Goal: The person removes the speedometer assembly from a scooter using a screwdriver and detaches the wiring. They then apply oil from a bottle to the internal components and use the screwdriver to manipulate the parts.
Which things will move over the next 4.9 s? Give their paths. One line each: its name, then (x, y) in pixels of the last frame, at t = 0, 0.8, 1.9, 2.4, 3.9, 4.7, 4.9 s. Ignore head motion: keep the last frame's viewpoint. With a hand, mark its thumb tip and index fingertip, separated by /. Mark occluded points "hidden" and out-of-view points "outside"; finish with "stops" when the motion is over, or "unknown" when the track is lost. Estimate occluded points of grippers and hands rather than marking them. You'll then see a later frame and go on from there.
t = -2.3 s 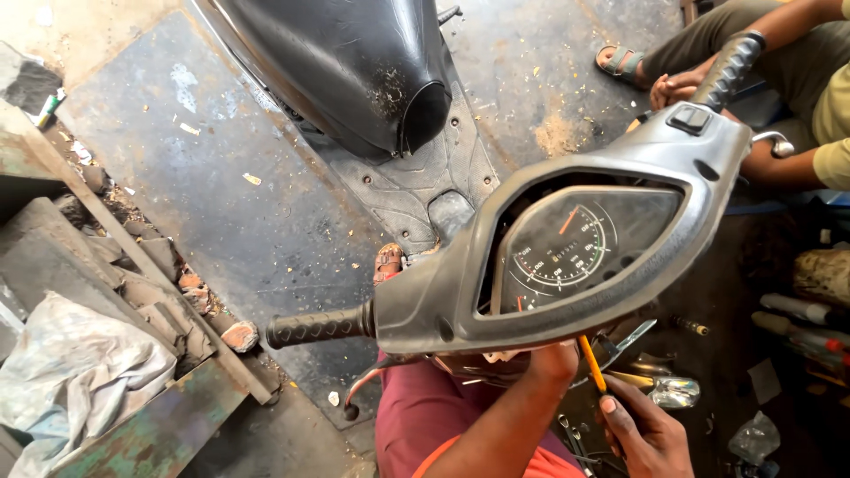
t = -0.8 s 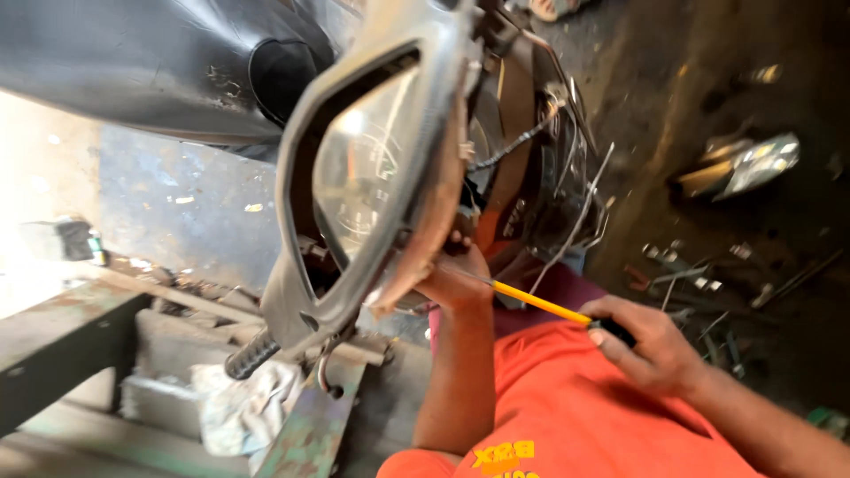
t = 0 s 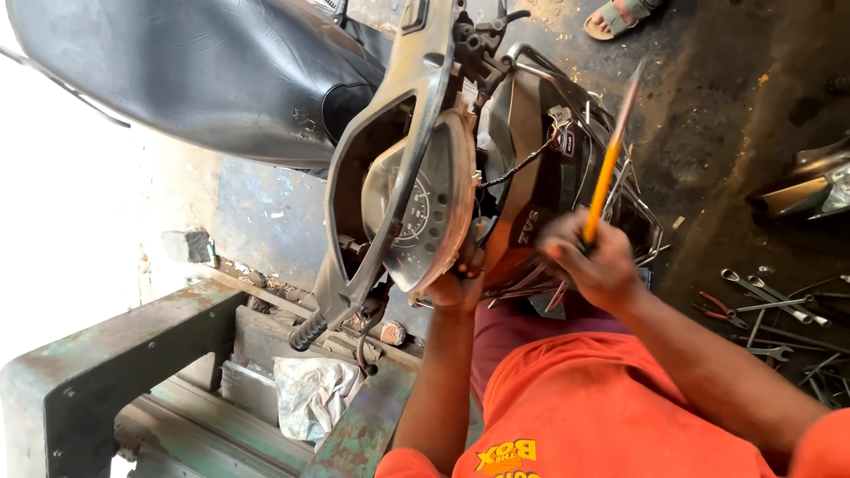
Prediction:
yellow screwdriver with green handle: (604, 179) (564, 97) (472, 392) (444, 410) (475, 403) (554, 372) (571, 371)
speedometer assembly: (422, 206) (485, 205) (501, 277) (488, 286) (506, 268) (495, 263) (495, 263)
left hand: (437, 241)/(451, 234) (456, 302)/(464, 304) (434, 264)/(454, 249) (429, 276)/(439, 256) (446, 356)/(509, 336) (570, 376)/(563, 377) (590, 368)/(597, 362)
right hand: (553, 247)/(568, 247) (514, 201)/(540, 175) (488, 325)/(501, 336) (466, 352)/(483, 358) (493, 455)/(506, 427) (567, 363)/(558, 368) (607, 388)/(611, 383)

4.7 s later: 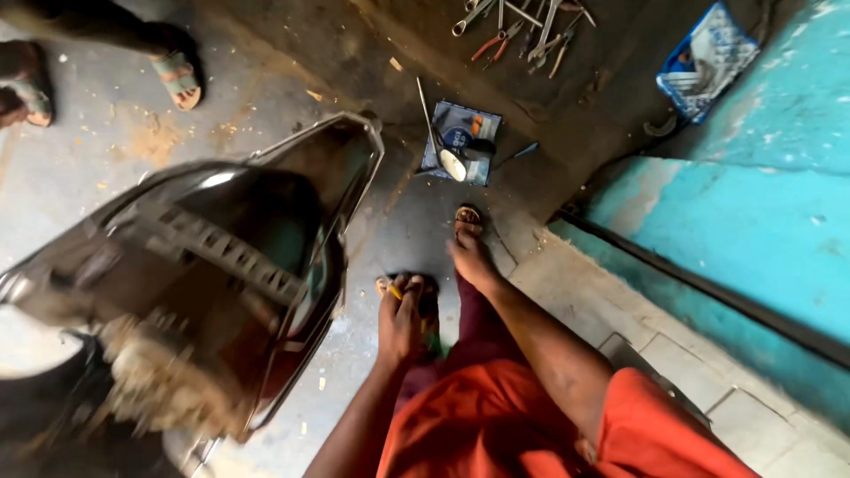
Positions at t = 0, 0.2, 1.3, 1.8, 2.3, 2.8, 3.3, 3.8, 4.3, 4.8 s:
yellow screwdriver with green handle: (405, 301) (434, 262) (345, 274) (347, 293) (351, 315) (354, 340) (281, 418) (297, 350) (289, 365) (286, 371)
speedometer assembly: (166, 385) (166, 385) (166, 385) (166, 385) (166, 385) (166, 385) (166, 385) (245, 303) (239, 324) (232, 335)
oil bottle with yellow cap: outside outside outside outside (328, 4) (337, 368) (278, 368) (250, 385) (236, 407) (225, 425)
left hand: (413, 288)/(422, 286) (438, 241)/(446, 221) (363, 268)/(364, 262) unknown
right hand: (447, 242)/(450, 253) (470, 227)/(467, 220) (505, 119)/(508, 106) outside (343, 11)/(334, 4) (335, 336)/(317, 337) (307, 359)/(261, 318) (277, 362)/(248, 317) (275, 371)/(240, 334) (266, 384)/(226, 351)

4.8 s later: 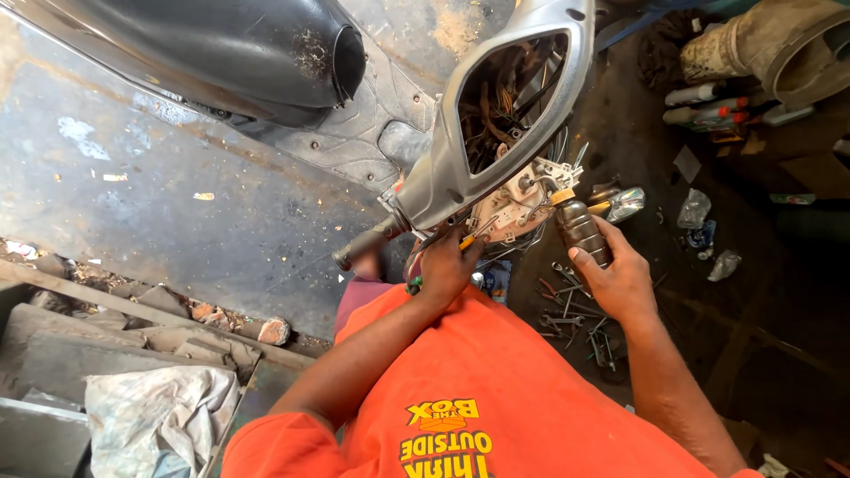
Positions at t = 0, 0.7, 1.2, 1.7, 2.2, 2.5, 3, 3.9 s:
speedometer assembly: (522, 199) (520, 200) (519, 200) (518, 199) (518, 200) (519, 201) (513, 202) (506, 187)
oil bottle with yellow cap: (580, 232) (580, 231) (578, 232) (577, 248) (584, 257) (577, 271) (582, 287) (575, 304)
left hand: (484, 238)/(468, 228) (483, 238)/(467, 232) (482, 239)/(464, 228) (482, 239)/(466, 231) (481, 239)/(461, 228) (479, 238)/(456, 230) (471, 240)/(450, 239) (484, 255)/(470, 250)
right hand: (572, 252)/(593, 216) (573, 250)/(592, 216) (575, 250)/(587, 221) (590, 250)/(570, 240) (599, 261)/(576, 249) (593, 274)/(573, 263) (601, 293)/(576, 274) (598, 318)/(570, 294)

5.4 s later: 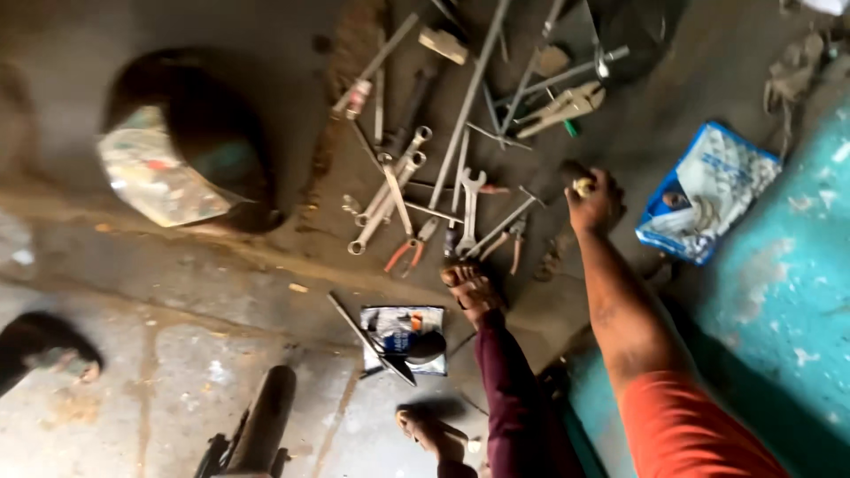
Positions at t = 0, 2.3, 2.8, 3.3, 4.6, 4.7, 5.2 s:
oil bottle with yellow cap: (584, 183) (501, 235) hidden hidden hidden hidden hidden
thin speedometer cable: (596, 33) (541, 61) (535, 160) hidden hidden hidden hidden
right hand: (568, 196)/(594, 177) (559, 39)/(572, 35) (517, 175)/(530, 182) (427, 421)/(419, 417) outside outside unknown

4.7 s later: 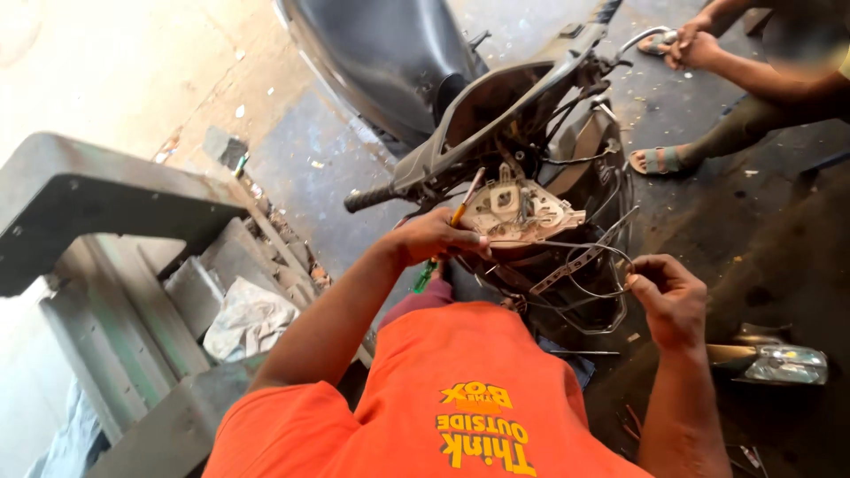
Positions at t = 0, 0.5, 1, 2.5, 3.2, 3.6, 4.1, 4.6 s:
yellow screwdriver with green handle: (453, 223) (563, 225) (505, 196) (480, 202) (485, 199) (480, 198) (488, 198) (491, 194)
thin speedometer cable: (584, 247) (643, 276) (543, 244) (542, 179) (541, 171) (551, 184) (536, 167) (530, 152)
left hand: (484, 241)/(484, 253) (588, 263)/(589, 271) (534, 219)/(538, 232) (482, 200)/(488, 190) (488, 200)/(496, 197) (484, 198)/(497, 190) stops
right hand: (633, 274)/(631, 263) (638, 271)/(670, 246) (547, 238)/(553, 227) (490, 178)/(491, 173) (484, 176)/(487, 175) (498, 181)/(499, 173) (488, 178)/(491, 173) (502, 170)/(523, 179)

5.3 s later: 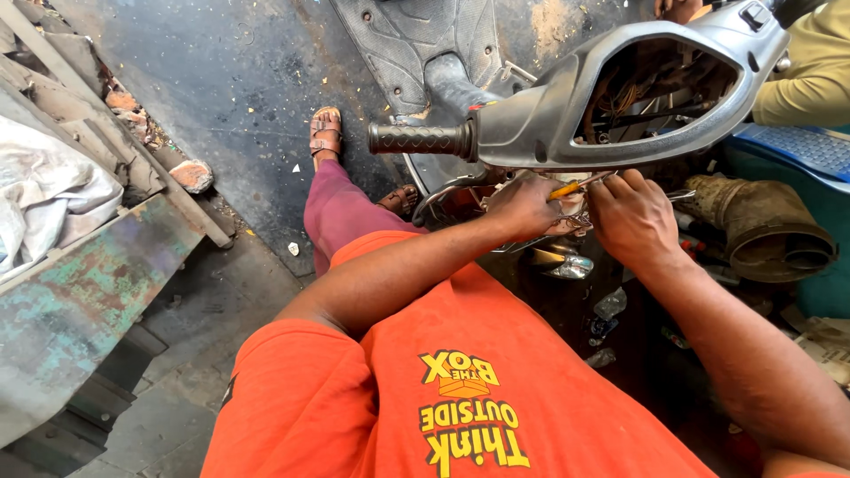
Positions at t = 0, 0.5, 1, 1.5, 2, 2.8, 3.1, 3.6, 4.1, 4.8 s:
yellow screwdriver with green handle: (558, 194) (565, 191) (568, 191) (574, 187) (574, 189) (580, 191) (581, 192) (587, 197) (592, 198) (537, 207)
speedometer assembly: (564, 206) (560, 206) (574, 206) (579, 210) (581, 212) (584, 213) (586, 214) (588, 216) (585, 221) (570, 225)
thin speedometer cable: (681, 197) (694, 168) (734, 171) (725, 225) (734, 230) (656, 298) (667, 278) (690, 238) (716, 191) hidden
left hand: (571, 207)/(569, 193) (579, 200)/(569, 196) (569, 207)/(579, 192) (575, 202)/(582, 183) (576, 206)/(580, 188) (589, 205)/(585, 188) (589, 210)/(586, 190) (586, 210)/(591, 194) (583, 212)/(590, 201) (578, 205)/(579, 187)
right hand: (592, 198)/(598, 197) (604, 206)/(603, 198) (607, 200)/(610, 188) (606, 201)/(619, 202) (611, 205)/(609, 193) (607, 196)/(616, 205) (607, 194)/(612, 209) (608, 207)/(617, 201) (610, 213)/(612, 202) (598, 212)/(609, 215)

